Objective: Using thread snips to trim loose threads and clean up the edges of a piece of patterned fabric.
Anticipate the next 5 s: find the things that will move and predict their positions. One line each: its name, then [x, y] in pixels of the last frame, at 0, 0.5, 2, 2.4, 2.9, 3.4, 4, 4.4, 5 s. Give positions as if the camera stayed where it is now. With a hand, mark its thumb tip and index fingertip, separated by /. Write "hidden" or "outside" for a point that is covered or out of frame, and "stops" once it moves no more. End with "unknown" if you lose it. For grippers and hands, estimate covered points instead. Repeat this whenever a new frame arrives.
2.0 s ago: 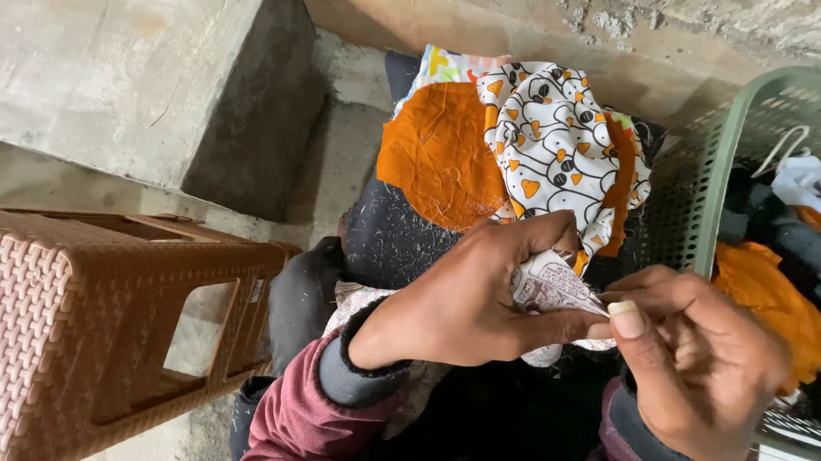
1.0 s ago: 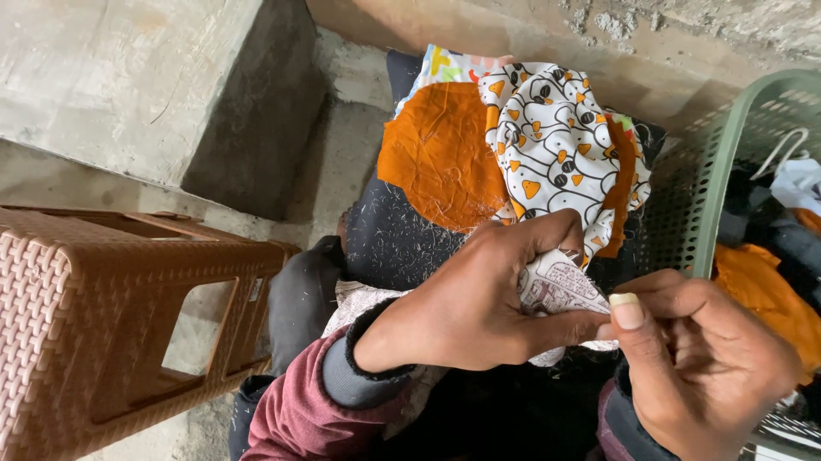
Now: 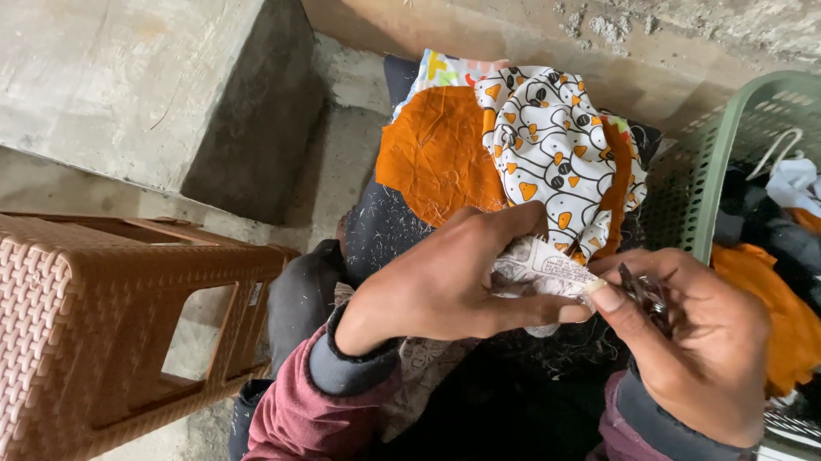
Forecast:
white fabric with maroon print: [539, 275] [520, 283] [531, 257] stops
metal thread snips: [645, 297] [691, 269] [615, 288] [614, 297] hidden hidden hidden hidden [615, 286]
left hand: [578, 320]/[534, 274] [516, 255]/[505, 265] [581, 297]/[537, 213] [585, 301]/[550, 203] [586, 295]/[536, 221] [589, 295]/[551, 205] [589, 294]/[541, 216] [589, 294]/[551, 202] [593, 299]/[544, 222]
right hand: [598, 288]/[602, 280] [642, 260]/[653, 263] [648, 293]/[609, 293] [638, 291]/[631, 352] [642, 289]/[626, 350] [638, 288]/[631, 354] [647, 291]/[628, 329] [644, 293]/[625, 347] [642, 290]/[636, 339]

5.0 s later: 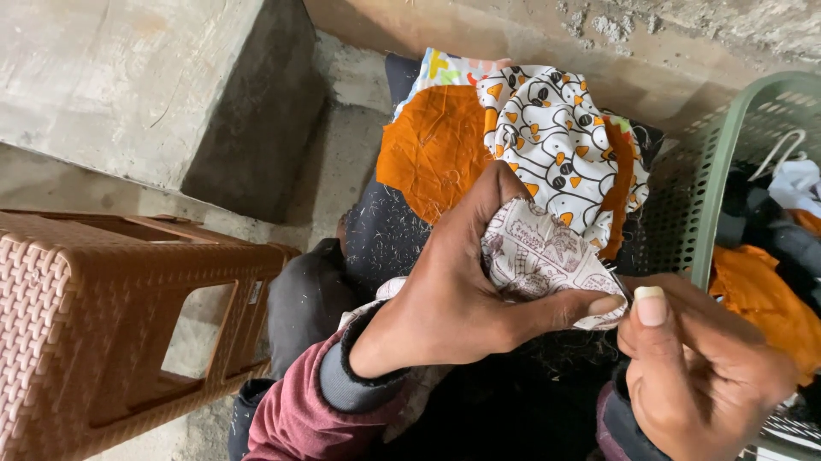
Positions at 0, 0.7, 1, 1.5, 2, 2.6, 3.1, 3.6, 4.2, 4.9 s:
white fabric with maroon print: [539, 259] [543, 261] [545, 261] [545, 260] [548, 259] [541, 260] [557, 271] stops
left hand: [598, 300]/[549, 222] [597, 307]/[553, 233] [600, 310]/[561, 228] [600, 305]/[557, 228] [601, 303]/[559, 227] [594, 307]/[564, 211] [598, 328]/[560, 247] [604, 322]/[578, 234] [601, 320]/[558, 243] [602, 321]/[562, 246]
right hand: [647, 291]/[640, 341] [647, 295]/[620, 346] [650, 295]/[624, 335] [645, 288]/[626, 343] [641, 283]/[622, 342] [652, 284]/[621, 293] [646, 295]/[599, 340] [640, 292]/[603, 339] [638, 283]/[602, 326] [634, 286]/[596, 312]

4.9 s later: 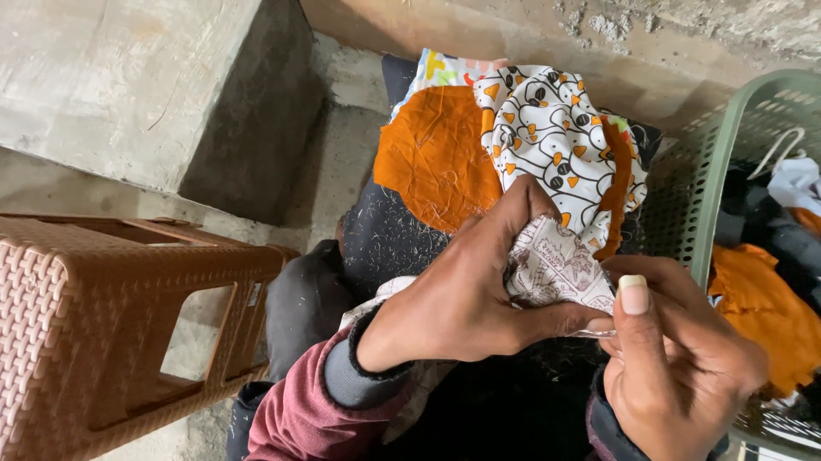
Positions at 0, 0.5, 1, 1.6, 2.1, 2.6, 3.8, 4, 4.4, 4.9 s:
white fabric with maroon print: [554, 269] [554, 270] [558, 281] [549, 281] [535, 309] [518, 293] [529, 267] [528, 268] [535, 270] [535, 272]
metal thread snips: hidden hidden [681, 297] [669, 322] [717, 304] [743, 291] [620, 301] [660, 297] [677, 308] [716, 289]
left hand: [599, 321]/[559, 245] [598, 323]/[559, 244] [600, 341]/[560, 260] [588, 328]/[553, 264] [556, 296]/[511, 279] [524, 229]/[503, 246] [583, 309]/[542, 229] [587, 311]/[570, 215] [593, 319]/[570, 229] [593, 316]/[568, 235]
right hand: [632, 286]/[594, 312] [632, 282]/[602, 312] [663, 324]/[630, 263] [590, 303]/[585, 296] [649, 272]/[652, 284] [673, 259]/[682, 267] [643, 293]/[649, 356] [675, 325]/[636, 263] [619, 283]/[621, 313] [660, 252]/[654, 277]

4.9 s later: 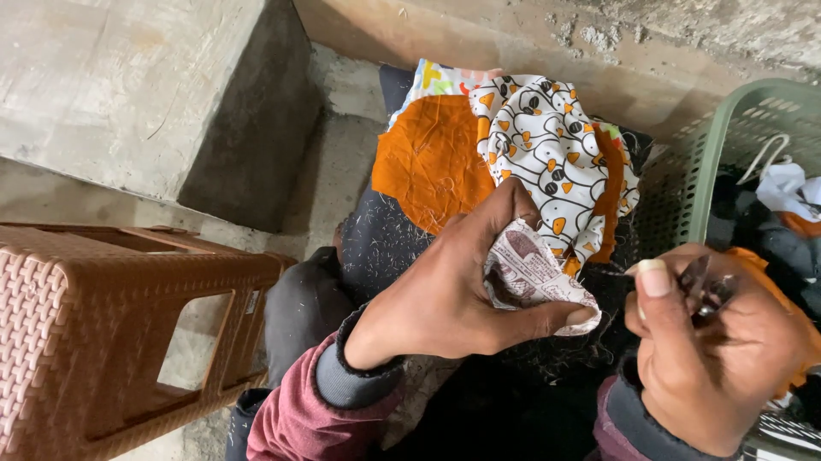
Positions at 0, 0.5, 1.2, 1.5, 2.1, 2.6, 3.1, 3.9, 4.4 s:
white fabric with maroon print: [530, 274] [535, 275] [543, 277] [541, 277] [544, 278] [546, 278] [546, 279] [547, 279] [514, 249]
metal thread snips: [703, 289] [641, 310] [721, 281] [643, 315] [713, 280] [650, 311] [700, 280] [706, 286] [648, 312]
left hand: [585, 315]/[561, 238] [571, 317]/[540, 253] [584, 325]/[548, 250] [588, 328]/[546, 261] [582, 325]/[551, 247] [586, 330]/[559, 259] [584, 329]/[553, 253] [586, 329]/[554, 253] [568, 276]/[527, 202]
right hand: [650, 254]/[645, 279] [587, 295]/[589, 280] [664, 236]/[657, 266] [583, 301]/[586, 280] [657, 236]/[651, 281] [587, 283]/[589, 291] [641, 243]/[632, 273] [642, 243]/[635, 267] [559, 309]/[610, 263]

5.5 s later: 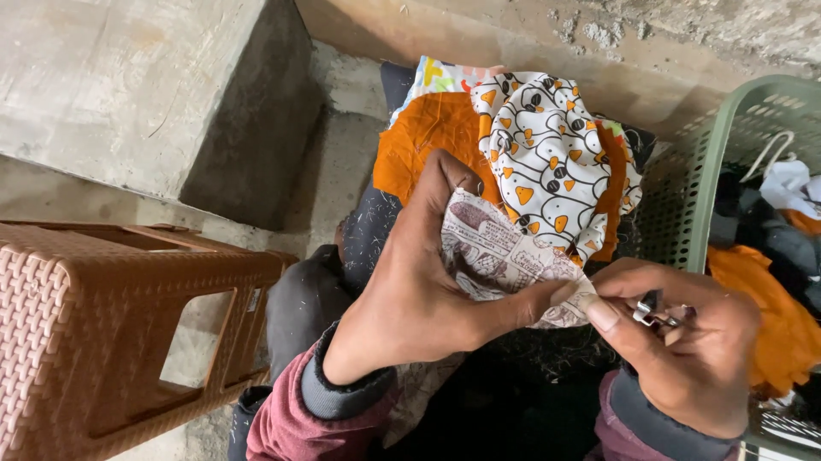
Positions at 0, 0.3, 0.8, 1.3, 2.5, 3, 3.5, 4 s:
white fabric with maroon print: [505, 259] [507, 260] [509, 264] [512, 270] [517, 263] [524, 266] [532, 267] [536, 278]
metal thread snips: [659, 312] [657, 321] [665, 337] [680, 338] [672, 324] [722, 315] [762, 318] [736, 300]
left hand: [558, 288]/[498, 201] [559, 297]/[500, 209] [566, 303]/[510, 207] [573, 304]/[487, 230] [574, 301]/[500, 218] [576, 306]/[506, 228] [578, 311]/[533, 223] [573, 322]/[533, 237]
right hand: [596, 301]/[600, 305] [595, 313]/[599, 315] [591, 323]/[598, 328] [616, 299]/[620, 298] [613, 272]/[618, 296] [659, 265]/[651, 291] [707, 266]/[687, 291] [685, 272]/[676, 261]

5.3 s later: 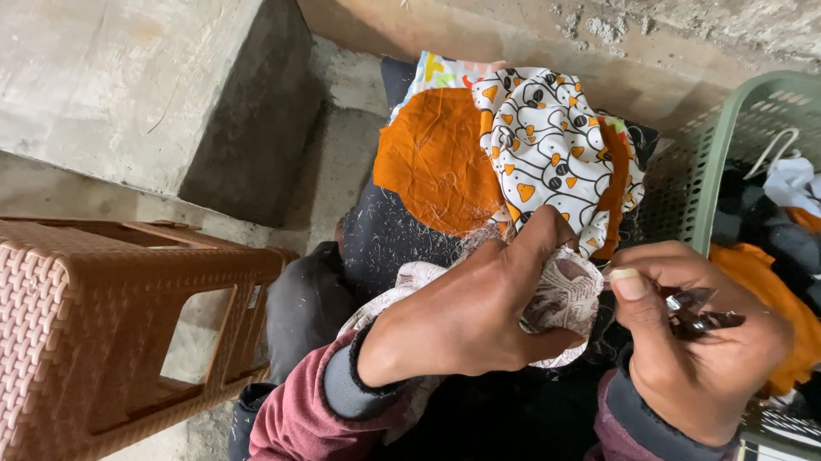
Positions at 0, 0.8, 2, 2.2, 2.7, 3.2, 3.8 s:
white fabric with maroon print: [562, 297] [559, 311] [561, 318] [555, 315] [554, 315] [554, 316] [539, 279]
metal thread snips: [698, 314] [658, 301] [731, 308] [783, 284] [656, 298] [738, 278] [641, 302]
left hand: [576, 340]/[559, 259] [565, 355]/[564, 260] [559, 371]/[571, 275] [555, 365]/[574, 253] [560, 362]/[565, 268] [557, 365]/[570, 267] [581, 326]/[536, 234]
right hand: [623, 262]/[628, 298] [606, 293]/[594, 284] [662, 267]/[643, 298] [714, 247]/[694, 260] [601, 310]/[603, 263] [666, 240]/[660, 268] [576, 324]/[574, 278]

